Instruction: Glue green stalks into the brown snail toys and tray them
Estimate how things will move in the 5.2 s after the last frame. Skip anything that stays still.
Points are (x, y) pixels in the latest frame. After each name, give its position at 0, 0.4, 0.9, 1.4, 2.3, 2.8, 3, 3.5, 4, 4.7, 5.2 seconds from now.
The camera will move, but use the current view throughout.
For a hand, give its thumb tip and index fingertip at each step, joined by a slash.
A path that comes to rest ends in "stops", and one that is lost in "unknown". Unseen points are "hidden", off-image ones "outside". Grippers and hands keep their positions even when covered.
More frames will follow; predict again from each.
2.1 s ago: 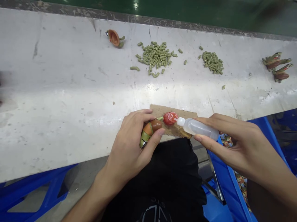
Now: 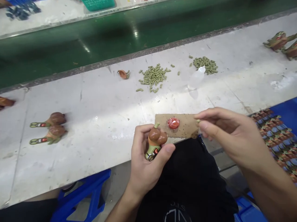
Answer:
brown snail toy: (155, 141) (168, 143) (165, 144) (160, 142) (161, 142) (161, 141) (161, 141) (161, 141) (161, 141) (162, 138) (172, 140)
small green stalk: (198, 121) (188, 140) (185, 142) (181, 136) (180, 124) (180, 125) (180, 124) (179, 124) (179, 123) (187, 132) (188, 137)
left hand: (172, 139)/(159, 133) (187, 141)/(176, 138) (183, 143)/(170, 137) (175, 140)/(163, 135) (173, 139)/(162, 134) (173, 139)/(163, 134) (173, 139)/(163, 134) (174, 139)/(163, 134) (174, 139)/(163, 134) (168, 139)/(169, 136) (180, 145)/(182, 137)
right hand: (194, 123)/(193, 120) (184, 143)/(187, 139) (176, 150)/(185, 144) (176, 138)/(181, 138) (182, 125)/(180, 128) (185, 126)/(179, 126) (186, 126)/(178, 126) (186, 127)/(172, 126) (186, 126)/(173, 127) (188, 133)/(189, 133) (189, 139)/(190, 137)

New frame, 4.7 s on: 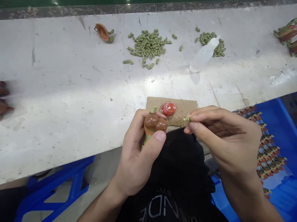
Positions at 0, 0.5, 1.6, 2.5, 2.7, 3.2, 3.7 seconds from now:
brown snail toy: (154, 125) (167, 128) (170, 132) (175, 136) (178, 137) (180, 139) (197, 144)
small green stalk: (187, 120) (188, 126) (182, 126) (189, 129) (192, 129) (191, 131) (208, 136)
left hand: (161, 127)/(163, 124) (176, 135)/(180, 126) (187, 148)/(183, 127) (186, 144)/(186, 131) (190, 146)/(190, 133) (191, 146)/(193, 137) (207, 152)/(208, 144)
right hand: (186, 122)/(190, 122) (187, 128)/(192, 126) (185, 129)/(183, 129) (190, 130)/(187, 125) (194, 130)/(192, 132) (192, 132)/(188, 137) (210, 138)/(206, 138)

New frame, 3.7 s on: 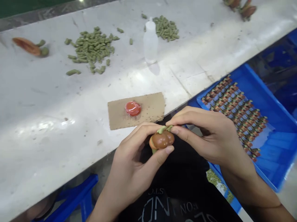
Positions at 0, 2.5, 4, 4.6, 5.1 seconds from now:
brown snail toy: hidden outside (31, 157) hidden (40, 170)
small green stalk: hidden hidden (38, 87) (70, 126) (128, 108)
left hand: (174, 144)/(171, 136) outside (62, 118)/(83, 115) (95, 123)/(102, 137) (96, 135)/(108, 128)
right hand: (173, 130)/(166, 132) (129, 81)/(119, 85) (2, 95)/(55, 87) (91, 127)/(57, 136) (129, 111)/(127, 114)

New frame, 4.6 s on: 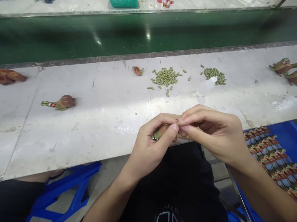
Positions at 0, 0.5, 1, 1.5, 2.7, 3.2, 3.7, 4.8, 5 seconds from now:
brown snail toy: (163, 133) (167, 137) (167, 139) (167, 138) (180, 139) (180, 140) (180, 144) (176, 128) (175, 130)
small green stalk: (178, 122) (191, 122) (186, 125) (188, 123) (191, 130) (190, 131) (189, 135) (179, 118) (180, 119)
left hand: (180, 124)/(184, 134) (174, 131)/(175, 129) (175, 136)/(175, 133) (175, 134)/(174, 132) (187, 137)/(188, 133) (188, 138)/(188, 134) (190, 146)/(190, 137) (180, 126)/(180, 129) (177, 127)/(183, 131)
right hand: (180, 126)/(180, 125) (191, 124)/(189, 126) (191, 127)/(184, 127) (190, 124)/(188, 126) (190, 128)/(190, 129) (189, 130)/(189, 131) (191, 135)/(187, 137) (223, 86)/(219, 87) (227, 90)/(225, 91)

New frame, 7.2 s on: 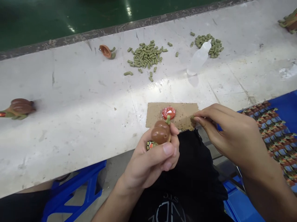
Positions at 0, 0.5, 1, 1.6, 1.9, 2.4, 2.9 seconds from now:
brown snail toy: (160, 133) (156, 131) (149, 132) (150, 132) (151, 133) (153, 131) (149, 132)
small green stalk: (168, 120) (161, 116) (158, 118) (158, 118) (160, 118) (160, 118) (157, 118)
small green stalk: (193, 120) hidden hidden (175, 115) (177, 114) (191, 110) (189, 122)
left hand: (177, 142)/(179, 136) (152, 128)/(168, 130) (143, 122)/(164, 136) (144, 122)/(168, 132) (144, 124)/(169, 132) (149, 124)/(169, 130) (143, 125)/(163, 135)
right hand: (199, 117)/(194, 123) (194, 116)/(187, 121) (180, 114)/(170, 120) (180, 114)/(172, 117) (180, 114)/(176, 114) (196, 111)/(192, 113) (188, 120)/(190, 122)

